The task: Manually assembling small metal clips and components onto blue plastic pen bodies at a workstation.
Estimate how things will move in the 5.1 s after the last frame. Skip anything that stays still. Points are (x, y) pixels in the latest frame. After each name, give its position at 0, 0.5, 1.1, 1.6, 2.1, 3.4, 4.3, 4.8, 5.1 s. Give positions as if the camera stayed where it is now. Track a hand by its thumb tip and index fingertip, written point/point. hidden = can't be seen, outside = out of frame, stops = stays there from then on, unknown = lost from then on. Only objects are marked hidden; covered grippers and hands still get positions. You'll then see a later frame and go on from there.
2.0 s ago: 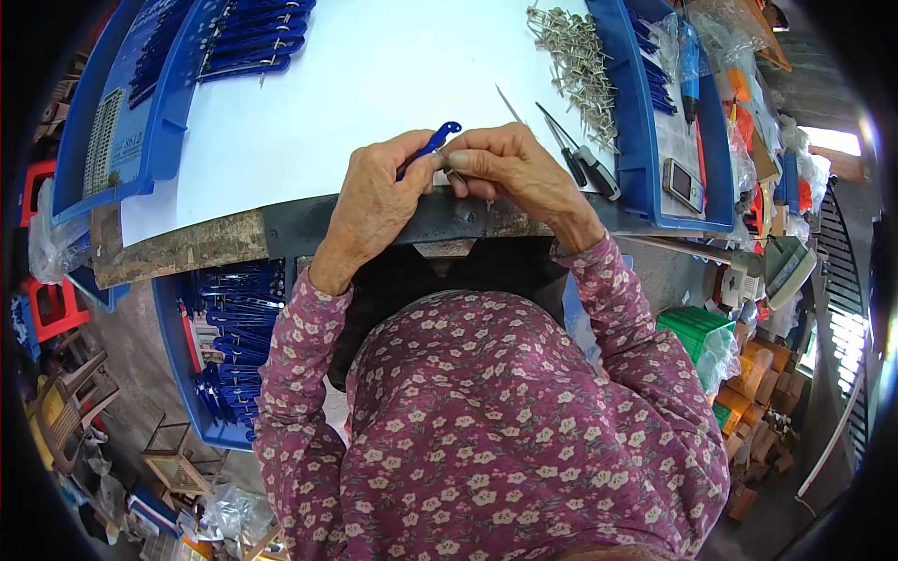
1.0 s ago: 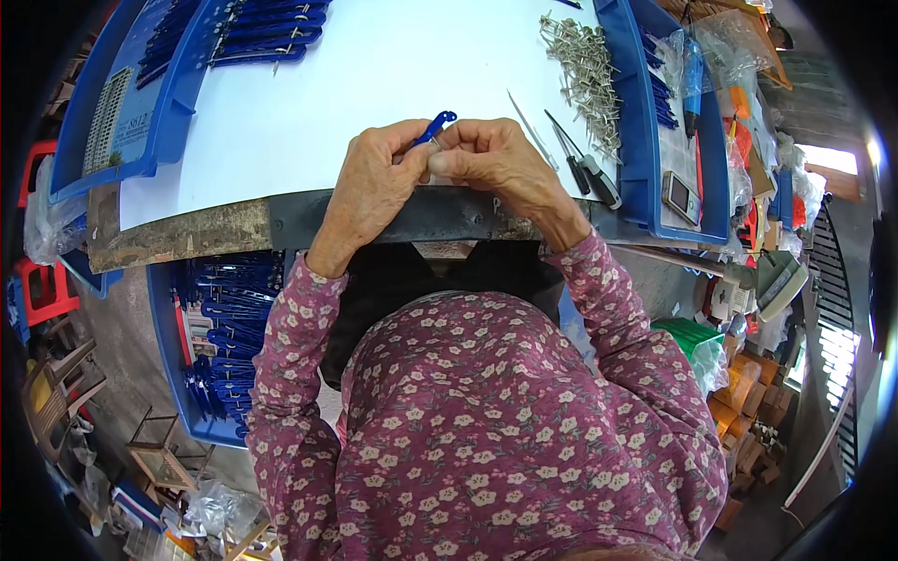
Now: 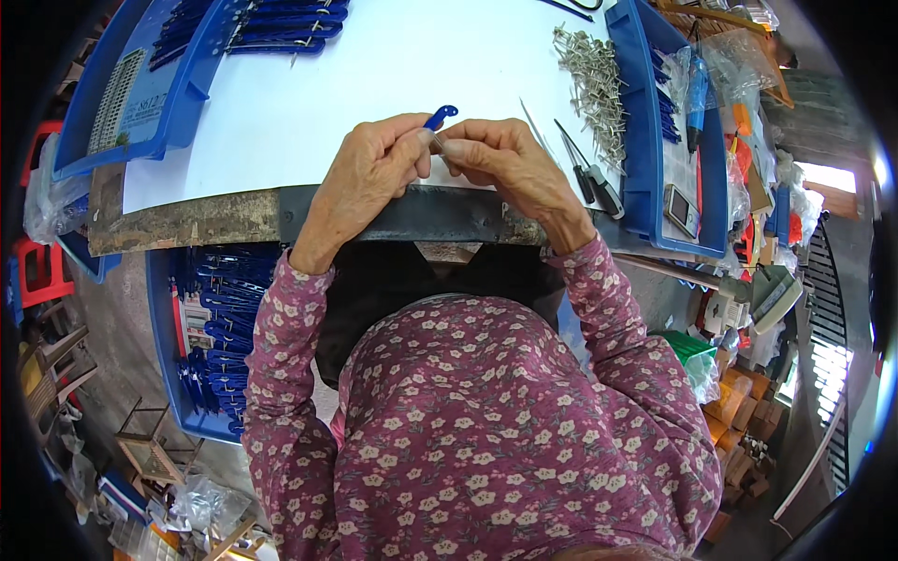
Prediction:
blue plastic arm with hooked end: (429, 128) (419, 130) (421, 124) (420, 128) (427, 125) (431, 165) (441, 148) (448, 144) (450, 148)
small metal hinge pin: (435, 142) (429, 146) (447, 141) (441, 146) (455, 141) (459, 135) (462, 141) (465, 149) (466, 156)
left hand: (428, 136)/(441, 126) (420, 141)/(424, 144) (429, 131)/(437, 141) (432, 137)/(439, 142) (440, 134)/(447, 134) (436, 133)/(463, 128) (450, 143)/(471, 140) (456, 151)/(471, 144) (458, 158)/(470, 144)
right hand: (446, 149)/(436, 151) (430, 159)/(431, 153) (431, 159)/(447, 142) (455, 139)/(436, 163) (449, 154)/(461, 134) (468, 140)/(465, 156) (470, 147)/(466, 160) (472, 156)/(463, 161) (465, 169)/(464, 168)

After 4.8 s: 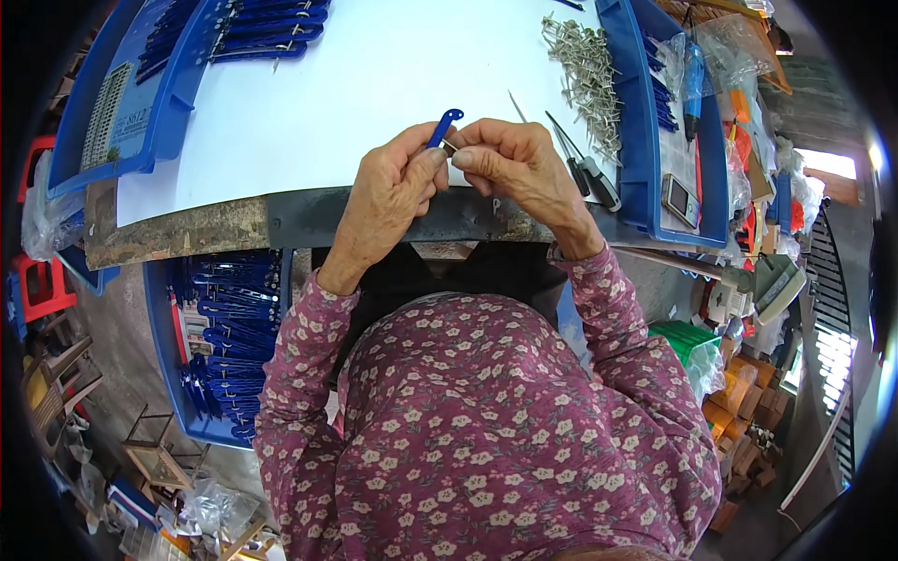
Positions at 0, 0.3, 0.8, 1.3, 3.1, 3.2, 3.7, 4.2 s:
blue plastic arm with hooked end: (434, 142) (436, 146) (435, 146) (436, 146) (384, 153) (390, 153) (405, 154) (412, 140)
left hand: (441, 149)/(458, 141) (444, 156)/(457, 141) (438, 156)/(450, 142) (442, 157)/(455, 138) (399, 131)/(414, 116) (397, 130)/(414, 120) (397, 113)/(425, 122) (401, 101)/(429, 106)
right hand: (457, 153)/(450, 159) (451, 167)/(451, 166) (451, 170)/(447, 165) (451, 168)/(453, 166) (476, 143)/(466, 154) (526, 119)/(506, 130) (531, 135)/(528, 118) (529, 131)/(537, 126)

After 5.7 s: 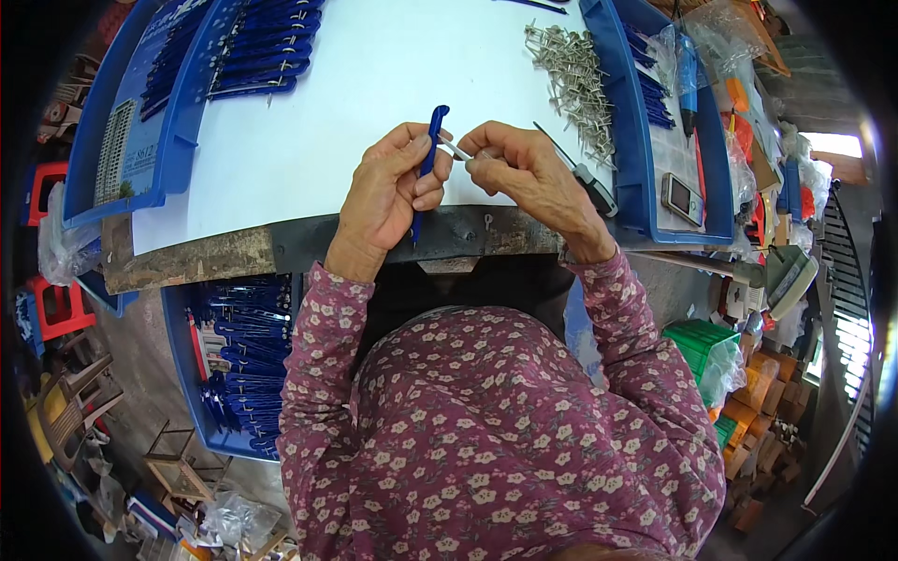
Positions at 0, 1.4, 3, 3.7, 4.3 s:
blue plastic arm with hooked end: (427, 165) (425, 164) (420, 192) (425, 200) (422, 202)
slim metal needle file: (463, 156) (460, 155) (477, 152) (481, 163) (465, 174)
left hand: (421, 133)/(444, 137) (423, 134)/(438, 138) (429, 163)/(448, 172) (434, 174)/(454, 183) (439, 174)/(447, 180)
right hand: (471, 166)/(462, 163) (463, 165)/(456, 157) (496, 157)/(496, 144) (498, 170)/(496, 155) (496, 188)/(488, 177)

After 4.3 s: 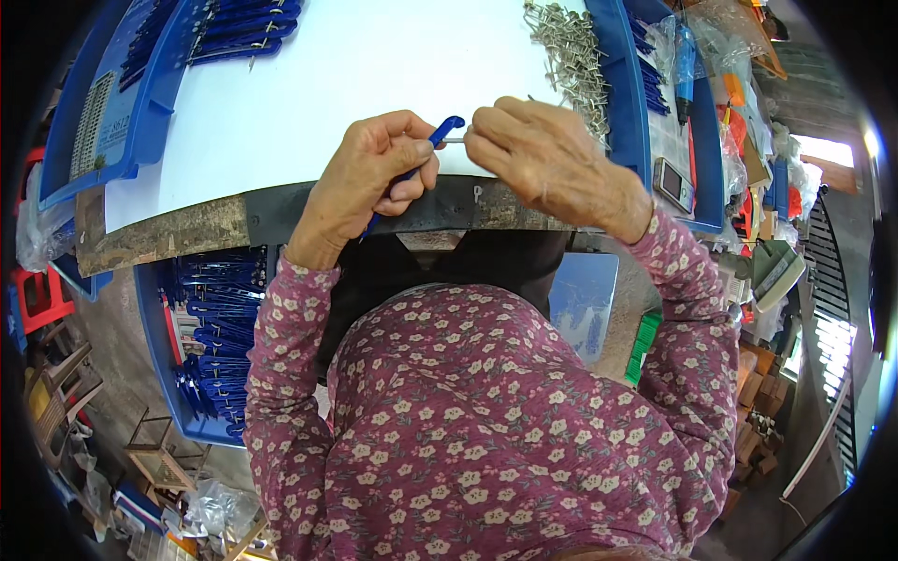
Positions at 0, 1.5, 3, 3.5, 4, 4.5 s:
blue plastic arm with hooked end: (411, 170) (395, 138) (408, 126) (418, 126) (421, 129) (427, 136)
slim metal needle file: (460, 140) (470, 115) (495, 100) (493, 81) stops
left hand: (431, 140)/(439, 147) (410, 107)/(417, 107) (405, 95)/(431, 94) (411, 98)/(439, 100) (417, 101)/(443, 104) (429, 104)/(448, 109)
right hand: (492, 158)/(484, 145) (461, 136)/(470, 125) (501, 107)/(503, 95) (459, 114)/(450, 114) (467, 115)/(457, 115) (467, 121)/(471, 125)

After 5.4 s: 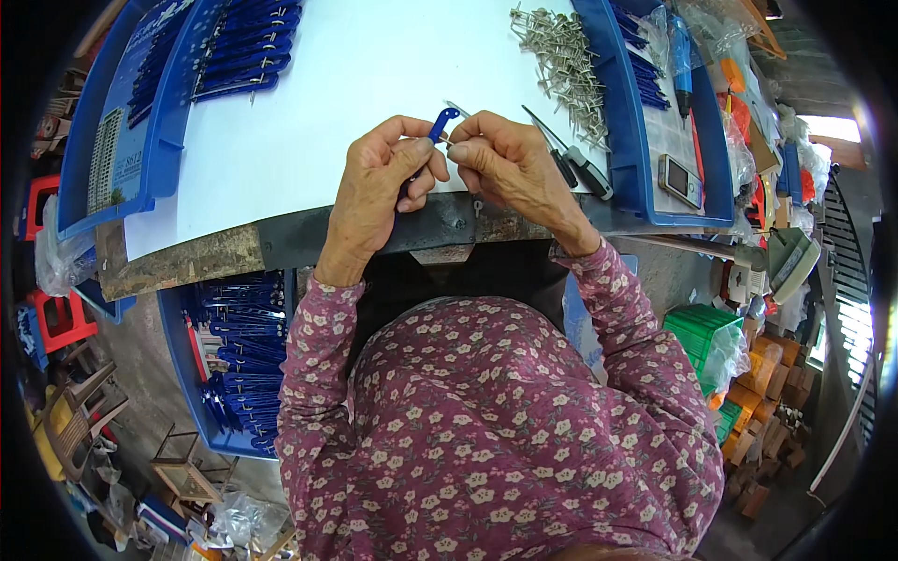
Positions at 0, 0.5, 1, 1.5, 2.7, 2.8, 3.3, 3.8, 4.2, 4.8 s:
blue plastic arm with hooked end: (424, 153) (426, 154) (430, 158) (430, 170) (426, 144) (419, 142) (424, 146) (429, 145) (423, 148) (419, 152)
small metal hinge pin: (446, 140) (449, 136) (452, 143) (446, 143) (442, 158) (443, 162) (445, 165) (449, 158) (443, 160) (437, 162)
left hand: (429, 140)/(441, 140) (431, 138)/(443, 136) (434, 143)/(445, 141) (431, 140)/(439, 141) (432, 151)/(441, 157) (428, 150)/(438, 155) (432, 158)/(440, 162) (439, 151)/(444, 157) (434, 154)/(439, 161) (432, 157)/(435, 167)
right hand: (456, 146)/(452, 154) (462, 136)/(455, 151) (465, 140)/(462, 155) (456, 143)/(450, 154) (448, 165)/(448, 157) (456, 153)/(447, 161) (459, 156)/(445, 179) (446, 172)/(446, 161) (452, 161)/(439, 167) (435, 174)/(432, 176)

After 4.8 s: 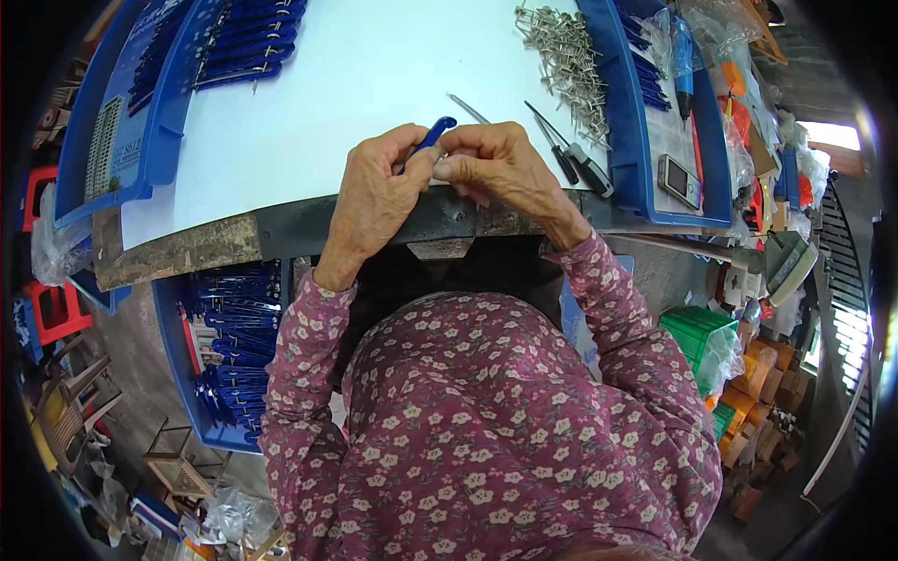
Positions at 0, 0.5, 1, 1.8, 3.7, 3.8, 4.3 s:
blue plastic arm with hooked end: (424, 144) (418, 141) (409, 135) (411, 132) (431, 142) (432, 143) (432, 151)
left hand: (437, 150)/(439, 160) (433, 149)/(437, 156) (422, 142)/(427, 153) (417, 131)/(430, 136) (441, 150)/(440, 144) (442, 152)/(440, 147) (440, 159)/(437, 158)
right hand: (440, 167)/(436, 169) (430, 165)/(422, 165) (438, 155)/(420, 150) (429, 155)/(435, 122) (451, 160)/(440, 151) (452, 165)/(445, 155) (455, 172)/(449, 167)

